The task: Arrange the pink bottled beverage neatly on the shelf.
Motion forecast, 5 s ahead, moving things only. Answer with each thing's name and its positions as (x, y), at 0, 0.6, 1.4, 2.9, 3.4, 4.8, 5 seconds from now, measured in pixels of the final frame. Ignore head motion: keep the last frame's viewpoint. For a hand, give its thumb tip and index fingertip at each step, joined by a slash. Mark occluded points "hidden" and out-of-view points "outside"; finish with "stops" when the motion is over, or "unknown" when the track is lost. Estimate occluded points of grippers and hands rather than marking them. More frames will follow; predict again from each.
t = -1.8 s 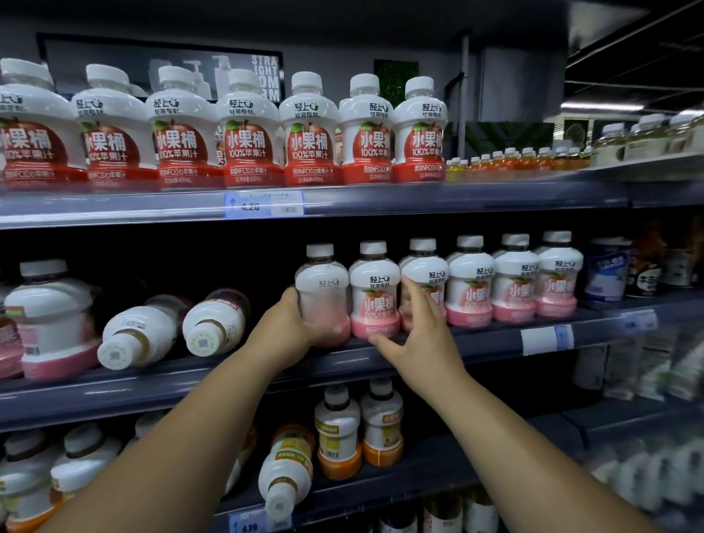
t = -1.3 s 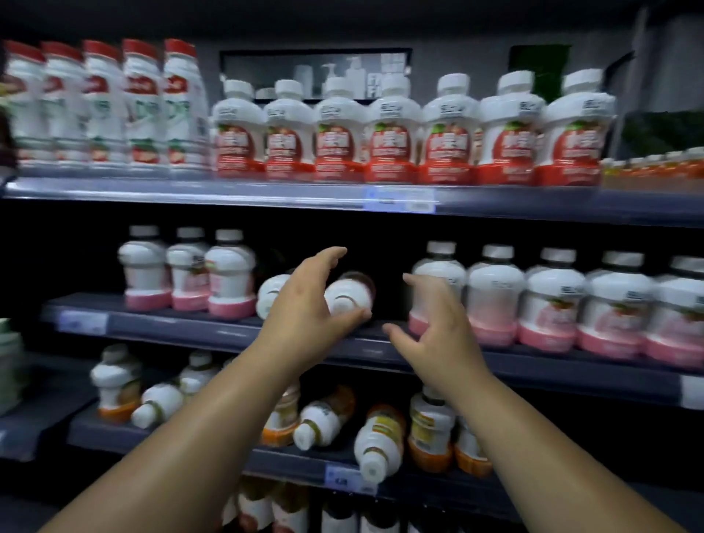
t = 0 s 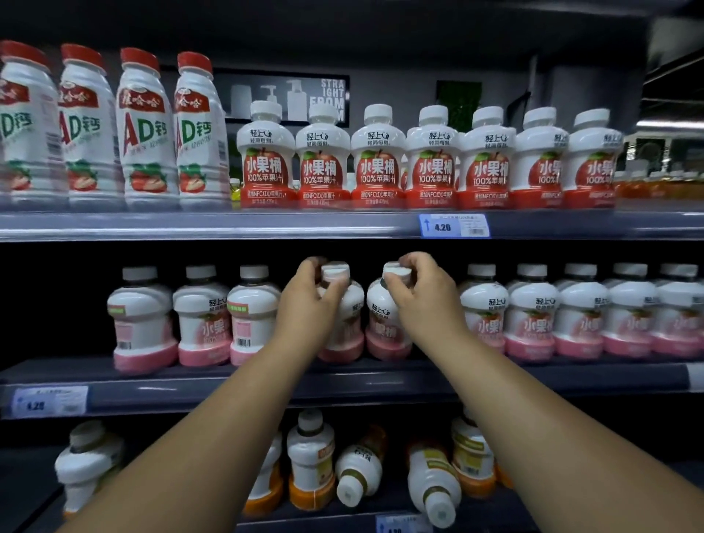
white and pink juice bottle: (202, 316) (202, 316) (202, 316) (202, 316) (202, 316) (224, 312) (227, 313)
white and pink juice bottle: (254, 315) (254, 315) (254, 315) (254, 315) (254, 315) (272, 315) (271, 315)
white and pink juice bottle: (340, 313) (339, 313) (347, 312) (376, 315) stops
white and pink juice bottle: (388, 313) (394, 314) (404, 314) (430, 315) stops
left hand: (345, 274)/(328, 259) (356, 332)/(310, 298) (368, 346)/(331, 315) (340, 342)/(317, 288) (243, 348)/(226, 301) (240, 331)/(192, 285) (244, 330)/(196, 288)
right hand: (388, 273)/(400, 259) (383, 327)/(421, 291) (386, 340)/(437, 290) (363, 345)/(371, 305) (285, 349)/(296, 306) (245, 341)/(298, 282) (242, 349)/(298, 281)

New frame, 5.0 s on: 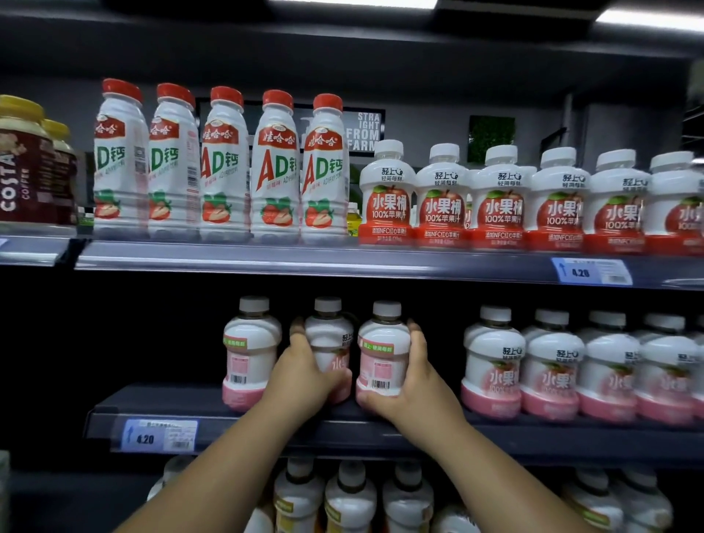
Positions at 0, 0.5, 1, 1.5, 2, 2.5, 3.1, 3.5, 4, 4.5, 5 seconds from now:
white and pink juice bottle: (329, 349) (332, 356) (333, 356) (334, 355) (333, 356) (334, 355) (334, 355) (334, 355) (337, 353) (371, 354) (383, 356)
white and pink juice bottle: (384, 356) (389, 356) (392, 357) (390, 358) (390, 357) (391, 357) (391, 355) (391, 356) (393, 355) (426, 353) (435, 355)
left hand: (352, 370)/(299, 321) (358, 390)/(320, 337) (347, 386)/(319, 346) (348, 385)/(321, 346) (350, 387)/(322, 345) (357, 400)/(323, 342) (359, 403)/(323, 347) (359, 401)/(324, 343) (360, 402)/(319, 342) (396, 411)/(360, 354) (416, 415)/(376, 357)
right hand: (357, 392)/(410, 320) (366, 390)/(415, 322) (366, 383)/(420, 328) (370, 386)/(417, 325) (363, 399)/(403, 339) (361, 396)/(413, 338) (360, 402)/(412, 335) (358, 399)/(412, 335) (368, 397)/(423, 322) (404, 396)/(455, 321) (431, 399)/(461, 335)

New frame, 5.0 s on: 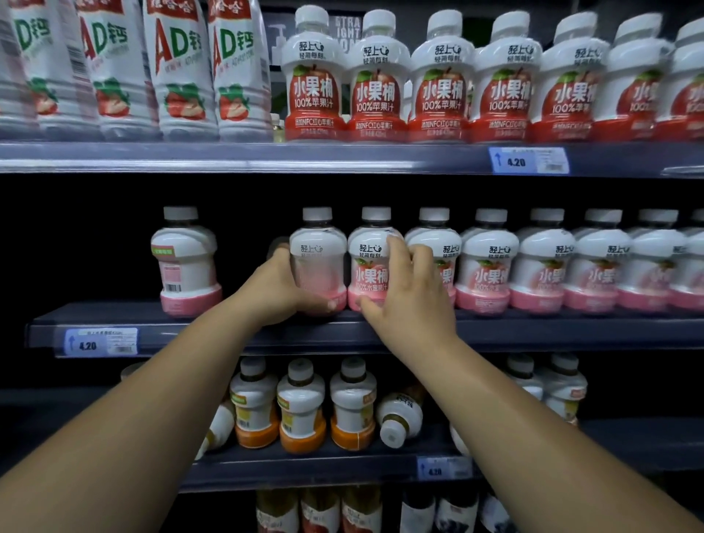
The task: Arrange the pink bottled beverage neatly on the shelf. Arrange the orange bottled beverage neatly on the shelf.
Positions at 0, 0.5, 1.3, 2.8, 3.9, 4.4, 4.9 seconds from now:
white and pink juice bottle: (185, 262) (185, 262) (205, 262) (256, 259) stops
white and orange juice bottle: (101, 372) (101, 372) (101, 372) (101, 372) (141, 407) (136, 407) (131, 407)
white and orange juice bottle: (218, 426) (218, 426) (218, 426) (218, 426) (209, 412) (186, 406) (187, 403)
left hand: (344, 310)/(315, 263) (281, 298)/(252, 240) (222, 287)/(204, 260) (148, 387)/(131, 339) (160, 428)/(138, 388) (146, 439)/(138, 383) (135, 443)/(133, 390)
right hand: (362, 297)/(393, 235) (317, 307)/(323, 256) (234, 294)/(248, 251) (228, 403)/(227, 346) (183, 463)/(199, 434) (176, 426)/(182, 396) (167, 414)/(202, 362)

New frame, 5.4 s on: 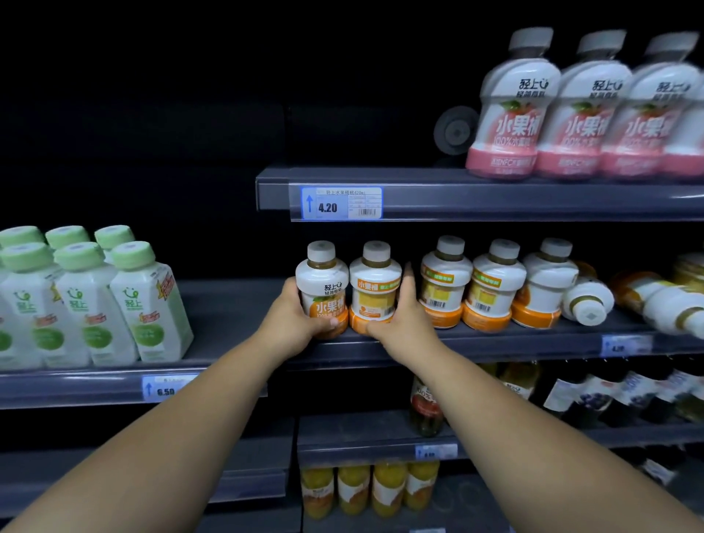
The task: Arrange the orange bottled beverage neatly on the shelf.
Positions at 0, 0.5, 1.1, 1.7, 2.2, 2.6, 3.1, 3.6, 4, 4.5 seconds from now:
left hand: (338, 322)/(314, 283) (335, 322)/(313, 284) (330, 327)/(306, 280) (319, 326)/(300, 278) (347, 324)/(327, 283) (466, 323)/(443, 268) (475, 307)/(421, 267) (466, 305)/(414, 264) (474, 322)/(424, 280) (455, 321)/(415, 265)
right hand: (353, 324)/(405, 266) (350, 320)/(404, 267) (354, 327)/(400, 270) (352, 325)/(375, 296) (388, 321)/(409, 272) (482, 305)/(516, 267) (476, 315)/(519, 266) (475, 313)/(526, 255) (480, 321)/(525, 251) (481, 325)/(508, 260)

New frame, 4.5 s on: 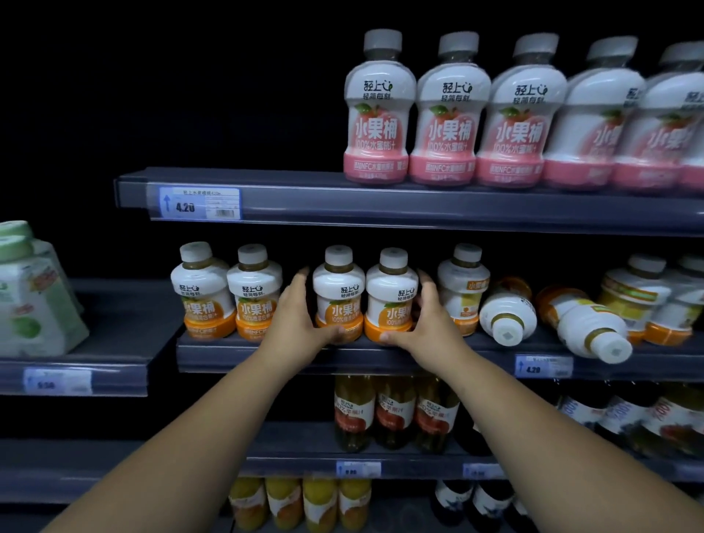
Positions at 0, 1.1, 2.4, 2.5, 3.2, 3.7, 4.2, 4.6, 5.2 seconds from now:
white and orange juice bottle: (339, 293) (310, 295) (301, 280) stops
white and orange juice bottle: (392, 296) (363, 296) (368, 295) stops
white and orange juice bottle: (462, 289) (462, 289) (461, 290) (461, 289) (421, 296) (409, 295) stops
left hand: (346, 330)/(313, 271) (314, 286)/(302, 260) (382, 293)/(373, 268) (380, 292)/(374, 270) (370, 290)/(375, 271) (369, 288)/(375, 270) (369, 290)/(374, 272) (368, 289)/(376, 275) (364, 288)/(374, 276)
right hand: (378, 336)/(415, 270) (353, 337)/(386, 269) (437, 325)/(492, 271) (436, 320)/(495, 264) (417, 326)/(436, 293) (399, 323)/(444, 276) (390, 323)/(444, 276) (389, 329)/(438, 283) (395, 332)/(439, 284)

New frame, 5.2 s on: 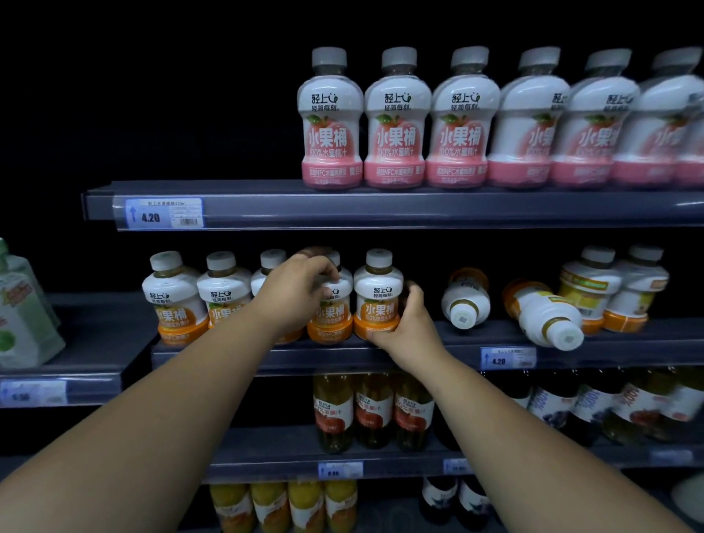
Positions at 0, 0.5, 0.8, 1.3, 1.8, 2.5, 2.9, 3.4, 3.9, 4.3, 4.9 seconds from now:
white and orange juice bottle: (465, 299) (466, 303) (464, 300) (460, 287) (449, 295) (428, 294) (428, 293) (437, 291) (447, 289) stops
white and orange juice bottle: (543, 314) (543, 314) (543, 314) (543, 314) (543, 314) (543, 314) (543, 314) (542, 312) (529, 298) (502, 292) (478, 292)
left hand: (329, 289)/(337, 277) (378, 299)/(385, 256) (392, 303)/(400, 259) (385, 300)/(396, 270) (382, 297)/(395, 269) (392, 295)/(399, 265) (405, 287)/(417, 260) (499, 331)/(513, 291) (559, 327)/(539, 277) (505, 291)/(507, 269) (426, 295)/(440, 274)
right hand: (362, 331)/(404, 282) (456, 326)/(463, 296) (464, 329)/(454, 300) (437, 301)/(447, 276) (429, 311)/(452, 274) (418, 321)/(457, 268) (419, 323)/(442, 274) (536, 332)/(552, 289) (559, 304)/(557, 281) (522, 314)/(528, 264) (493, 303)/(496, 281)

